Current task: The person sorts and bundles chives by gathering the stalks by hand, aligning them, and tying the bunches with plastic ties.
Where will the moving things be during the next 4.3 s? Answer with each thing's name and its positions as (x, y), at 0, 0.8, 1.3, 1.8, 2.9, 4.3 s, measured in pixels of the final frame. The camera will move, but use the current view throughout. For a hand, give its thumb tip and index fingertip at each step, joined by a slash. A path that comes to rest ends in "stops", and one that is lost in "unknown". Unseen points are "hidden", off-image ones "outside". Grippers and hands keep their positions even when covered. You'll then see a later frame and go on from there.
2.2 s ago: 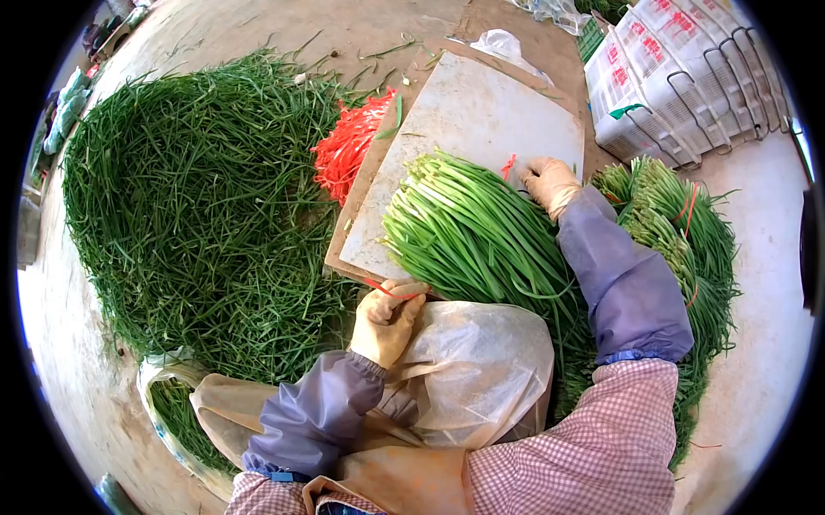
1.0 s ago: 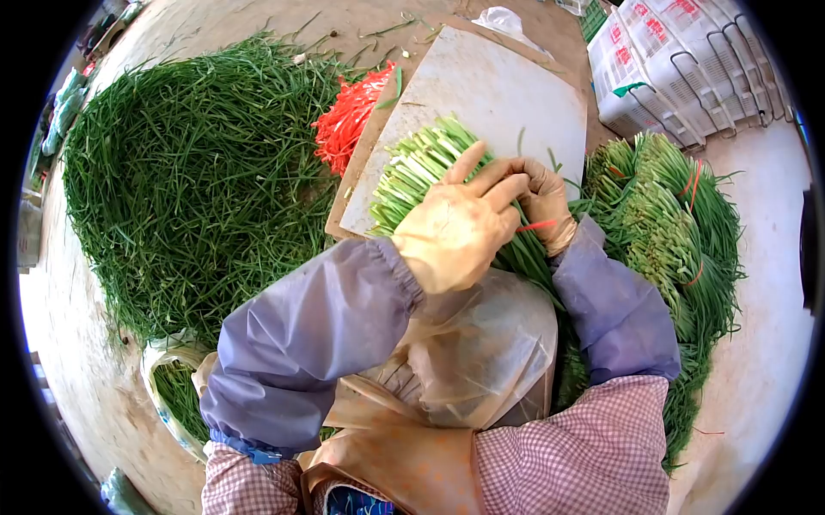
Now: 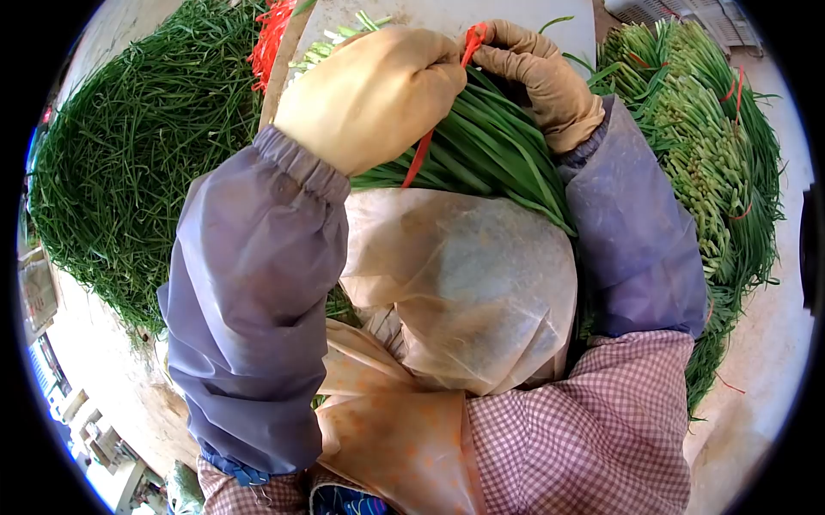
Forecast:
large bunch of trimmed chives: (458, 135) (428, 128) (412, 120) (385, 111) (354, 105) (390, 115)
red plastic tie: (464, 62) (482, 41) (464, 76) (441, 105) (416, 114) (478, 112)
left hand: (454, 75)/(439, 70) (448, 76)/(442, 74) (379, 108)/(340, 28) (311, 132)/(262, 86) (257, 107)/(276, 85) (262, 74)/(265, 33)
right hand: (478, 54)/(458, 39) (458, 57)/(463, 51) (465, 44)/(466, 53) (505, 9)/(490, 27) (436, 63)/(456, 68) (512, 38)/(500, 50)

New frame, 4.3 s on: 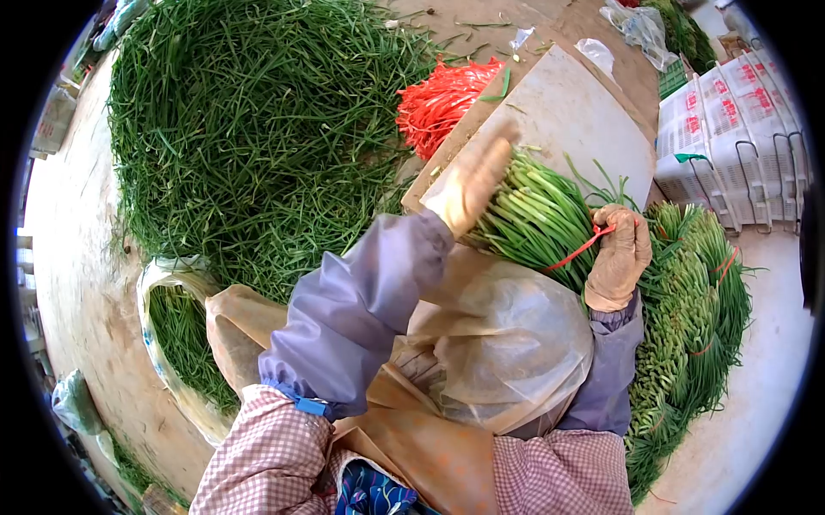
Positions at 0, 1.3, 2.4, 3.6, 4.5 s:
large bunch of trimmed chives: (552, 225) (601, 218) (605, 222) (645, 206) (568, 214)
red plastic tie: (586, 245) (604, 246) (593, 251) (584, 217) (582, 271)
left hand: (512, 158)/(501, 121) (559, 240)/(600, 184) (574, 220)/(600, 185) (598, 294)/(626, 172) (550, 227)/(567, 190)
right hand: (621, 217)/(611, 219) (612, 257)/(619, 253) (634, 239)/(611, 262) (563, 251)/(565, 243) (566, 300)/(564, 295)

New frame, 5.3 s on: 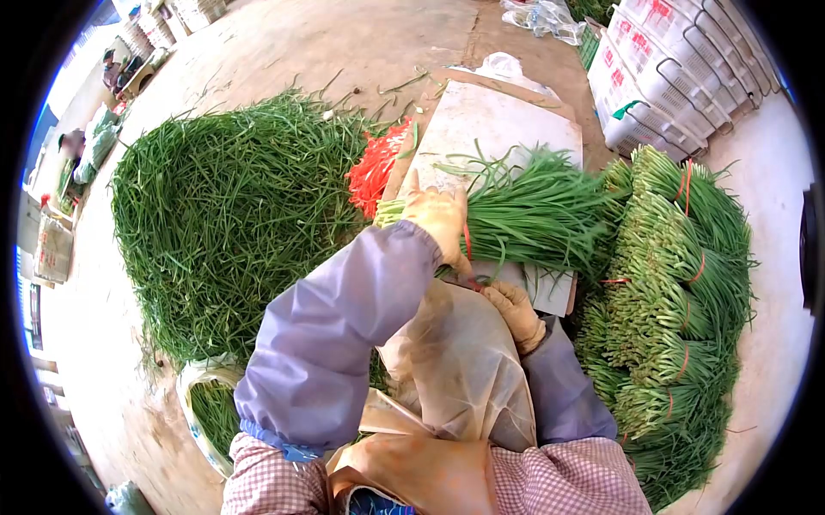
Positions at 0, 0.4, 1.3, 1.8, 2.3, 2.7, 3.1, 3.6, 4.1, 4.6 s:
large bunch of trimmed chives: (496, 221) (418, 231) (241, 468) (255, 470) (258, 459) (260, 459) (261, 462) (268, 460) (268, 463) (272, 450)
red plastic tie: (467, 242) (389, 304) (228, 424) (233, 444) (235, 434) (238, 437) (241, 447) (245, 452) (243, 457) (241, 439)
left hand: (463, 264)/(454, 191) (379, 246)/(388, 203) (287, 496)/(231, 463) (295, 485)/(245, 453) (293, 476)/(250, 449) (295, 475)/(254, 446) (290, 475)/(266, 451) (301, 479)/(270, 455) stops
right hand: (481, 291)/(477, 302) (564, 214)/(558, 213) (217, 408)/(217, 398) (247, 415)/(245, 414) (294, 291)/(296, 289) (263, 444)/(236, 401) (248, 454)/(250, 444) (278, 389)/(280, 390) (258, 418)/(260, 406) (272, 376)/(278, 363)

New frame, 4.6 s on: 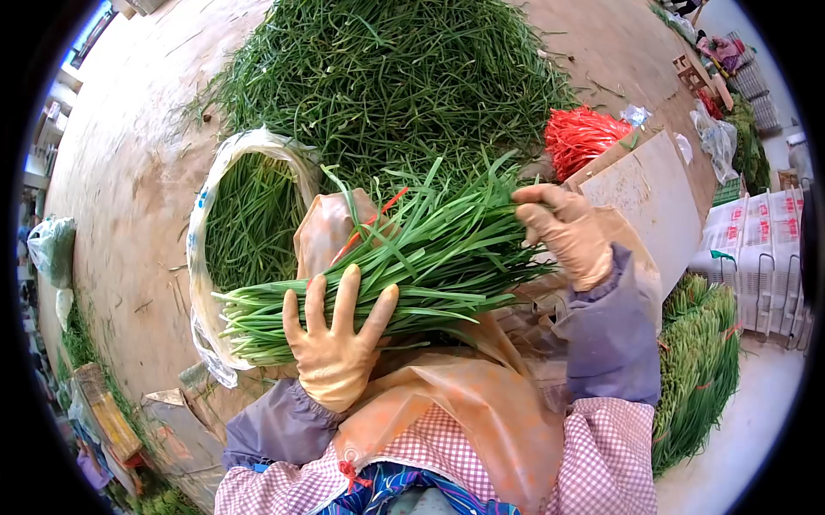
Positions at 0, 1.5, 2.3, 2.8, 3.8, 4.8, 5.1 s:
large bunch of trimmed chives: (387, 281) (360, 301) (358, 300) (326, 300) (522, 316) (516, 292) (516, 284)
red plastic tie: (351, 242) (328, 284) (323, 289) (321, 290) hidden hidden hidden
left hand: (380, 335)/(393, 293) (404, 355)/(405, 317) (388, 342)/(400, 310) (405, 376)/(435, 346) (516, 377)/(525, 244) (494, 356)/(506, 226) (498, 345)/(502, 224)
right hand: (520, 205)/(516, 198) (392, 187)/(354, 173) (460, 191)/(460, 192) (379, 311)/(339, 223) unknown

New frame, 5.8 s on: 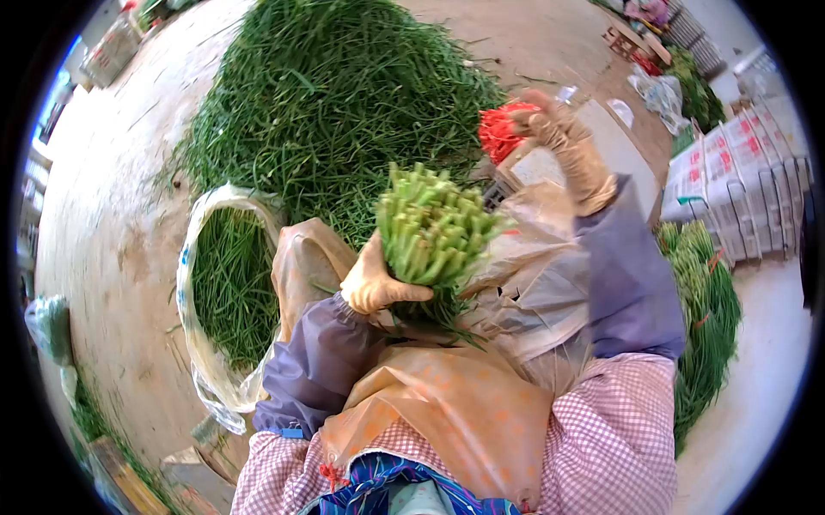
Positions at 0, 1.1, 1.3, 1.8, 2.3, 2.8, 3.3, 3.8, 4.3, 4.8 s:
large bunch of trimmed chives: (432, 251) (751, 284) (748, 361) (646, 392) hidden hidden hidden hidden hidden hidden
red plastic tie: hidden (789, 252) hidden (645, 386) hidden hidden hidden hidden hidden hidden
red plastic tie: hidden hidden hidden hidden hidden (511, 119) (567, 106) hidden hidden hidden
handful of untrimmed chives: hidden hidden hidden hidden hidden hidden hidden (243, 262) (243, 262) (255, 246)
white plastic bag of chives: (235, 296) (235, 296) (235, 296) (235, 296) (235, 296) (235, 296) (235, 296) (235, 296) (231, 286) (248, 277)
left hand: (433, 300)/(418, 214) (657, 376)/(676, 277) (623, 323)/(616, 274) (510, 284)/(503, 258) (420, 273)/(416, 232) (283, 217)/(266, 208) (251, 237)/(248, 221) (286, 340)/(290, 335) (251, 246)/(218, 227) (254, 240)/(226, 222)
right hand: (534, 119)/(523, 91) (737, 331)/(751, 288) (768, 378)/(764, 357) (688, 402)/(694, 405) (603, 167)/(601, 167) (512, 135)/(516, 133) (585, 83)/(583, 68) (488, 108)/(473, 85) (277, 253)/(278, 245) (278, 208)/(273, 204)

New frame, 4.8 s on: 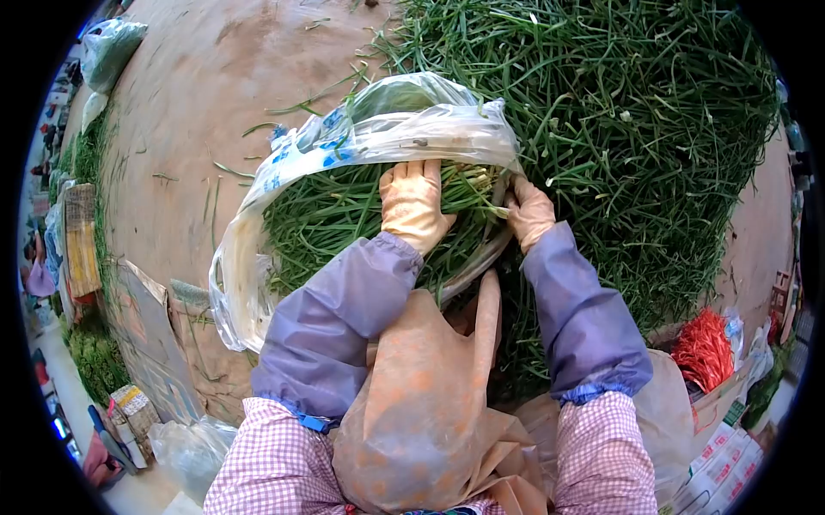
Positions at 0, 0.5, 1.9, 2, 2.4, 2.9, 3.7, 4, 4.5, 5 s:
handful of untrimmed chives: (432, 200) (420, 211) (442, 220) (442, 220) (441, 226) (382, 235) (339, 231) (360, 229) (322, 235) (334, 237)
left hand: (450, 215)/(433, 150) (428, 233)/(412, 166) (438, 233)/(435, 195) (443, 229)/(440, 189) (439, 238)/(430, 201) (371, 245)/(356, 218) (352, 248)/(343, 211) (366, 248)/(349, 200) (294, 231)/(319, 210) (340, 247)/(328, 210)
right hand: (511, 196)/(506, 180) (524, 219)/(523, 199) (428, 226)/(459, 193) (439, 220)/(474, 185) (431, 233)/(470, 185) (456, 252)/(478, 216) (408, 238)/(454, 191) (422, 224)/(442, 193) (308, 267)/(335, 201) (403, 236)/(425, 186)

